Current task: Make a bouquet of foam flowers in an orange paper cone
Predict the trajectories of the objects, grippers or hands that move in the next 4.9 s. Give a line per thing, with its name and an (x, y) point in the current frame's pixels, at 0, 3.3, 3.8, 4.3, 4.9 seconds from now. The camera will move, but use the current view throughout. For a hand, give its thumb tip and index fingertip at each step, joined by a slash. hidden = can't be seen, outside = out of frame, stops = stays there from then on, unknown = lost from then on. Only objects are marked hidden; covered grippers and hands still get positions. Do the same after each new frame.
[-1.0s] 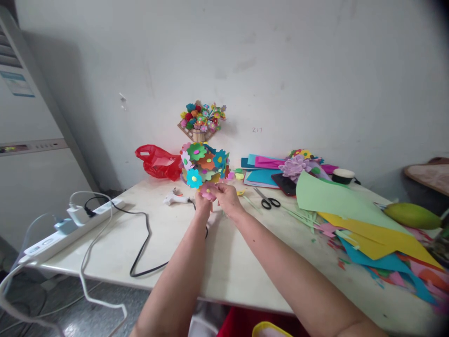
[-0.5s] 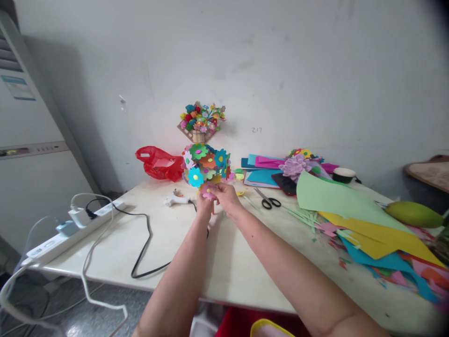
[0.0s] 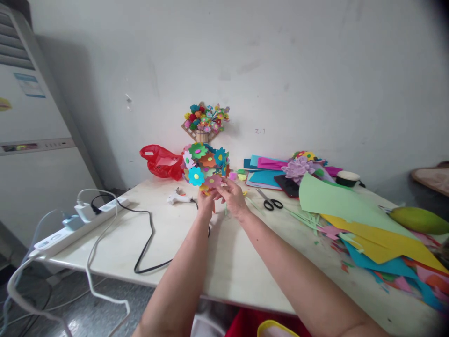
right hand: (215, 185)/(214, 181) (218, 174)/(222, 184) (214, 186)/(218, 195) (215, 187)/(218, 194) (221, 183)/(220, 193)

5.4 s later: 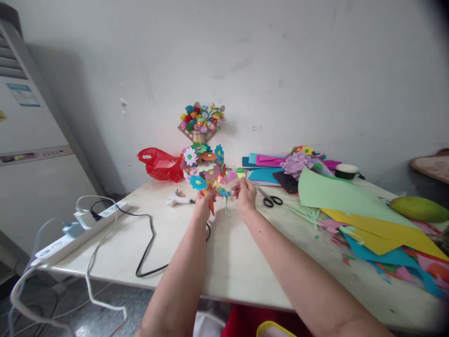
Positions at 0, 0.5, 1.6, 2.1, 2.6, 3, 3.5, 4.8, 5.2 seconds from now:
bouquet of colorful foam flowers in an orange paper cone: (205, 172) (208, 172) (209, 171) (211, 171) stops
left hand: (216, 189)/(212, 189) (217, 189)/(214, 191) (217, 192)/(213, 195) (218, 194)/(213, 199) (218, 194)/(214, 197) (218, 190)/(216, 191) stops
right hand: (241, 175)/(238, 184) (248, 170)/(247, 174) (213, 183)/(210, 186) (213, 194)/(211, 195) (213, 192)/(209, 191) (219, 182)/(218, 177) (218, 179)/(220, 171) (218, 176)/(221, 181) (216, 178)/(221, 185)

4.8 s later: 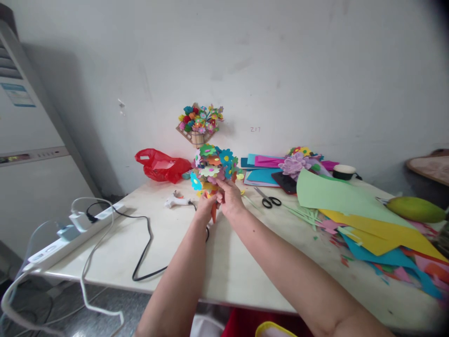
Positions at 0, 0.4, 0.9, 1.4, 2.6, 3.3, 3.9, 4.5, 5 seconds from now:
right hand: (217, 178)/(220, 182) (214, 179)/(219, 186) (214, 185)/(216, 191) (215, 183)/(217, 185) (213, 182)/(213, 182) (217, 189)/(211, 183) (217, 186)/(211, 181) (220, 186)/(222, 194) (221, 184)/(224, 193)

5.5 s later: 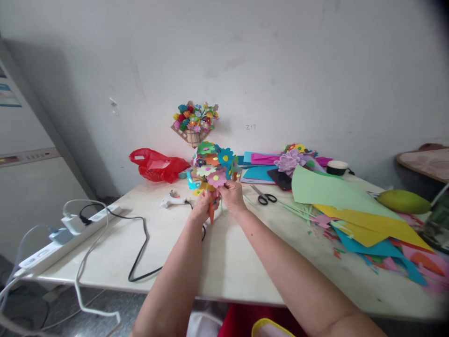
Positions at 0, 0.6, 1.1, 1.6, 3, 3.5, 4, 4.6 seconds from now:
bouquet of colorful foam flowers in an orange paper cone: (213, 170) (214, 171) (208, 171) (194, 171) (207, 174) stops
left hand: (210, 192)/(215, 196) (211, 191)/(215, 196) (209, 190)/(213, 194) (196, 190)/(208, 187) (220, 190)/(214, 186) (217, 188)/(209, 185) (216, 190)/(210, 190) (214, 189)/(209, 192)
right hand: (215, 185)/(218, 192) (213, 186)/(215, 192) (214, 187)/(212, 186) (206, 202)/(209, 205) (237, 184)/(234, 183) (216, 182)/(220, 173) (217, 175)/(214, 177) (216, 185)/(215, 187)

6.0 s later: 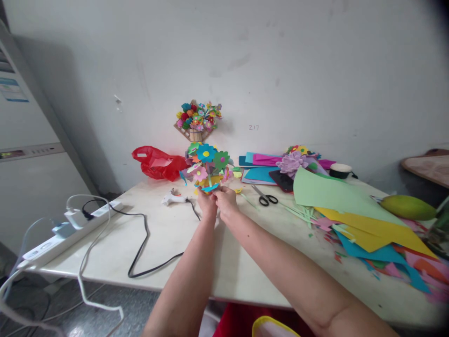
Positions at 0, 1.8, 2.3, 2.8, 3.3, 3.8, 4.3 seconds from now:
right hand: (213, 190)/(214, 193) (214, 204)/(216, 210) (243, 188)/(238, 194) (239, 158)/(235, 162) (230, 158)/(230, 161) (227, 155)/(229, 163) (224, 157)/(226, 166)

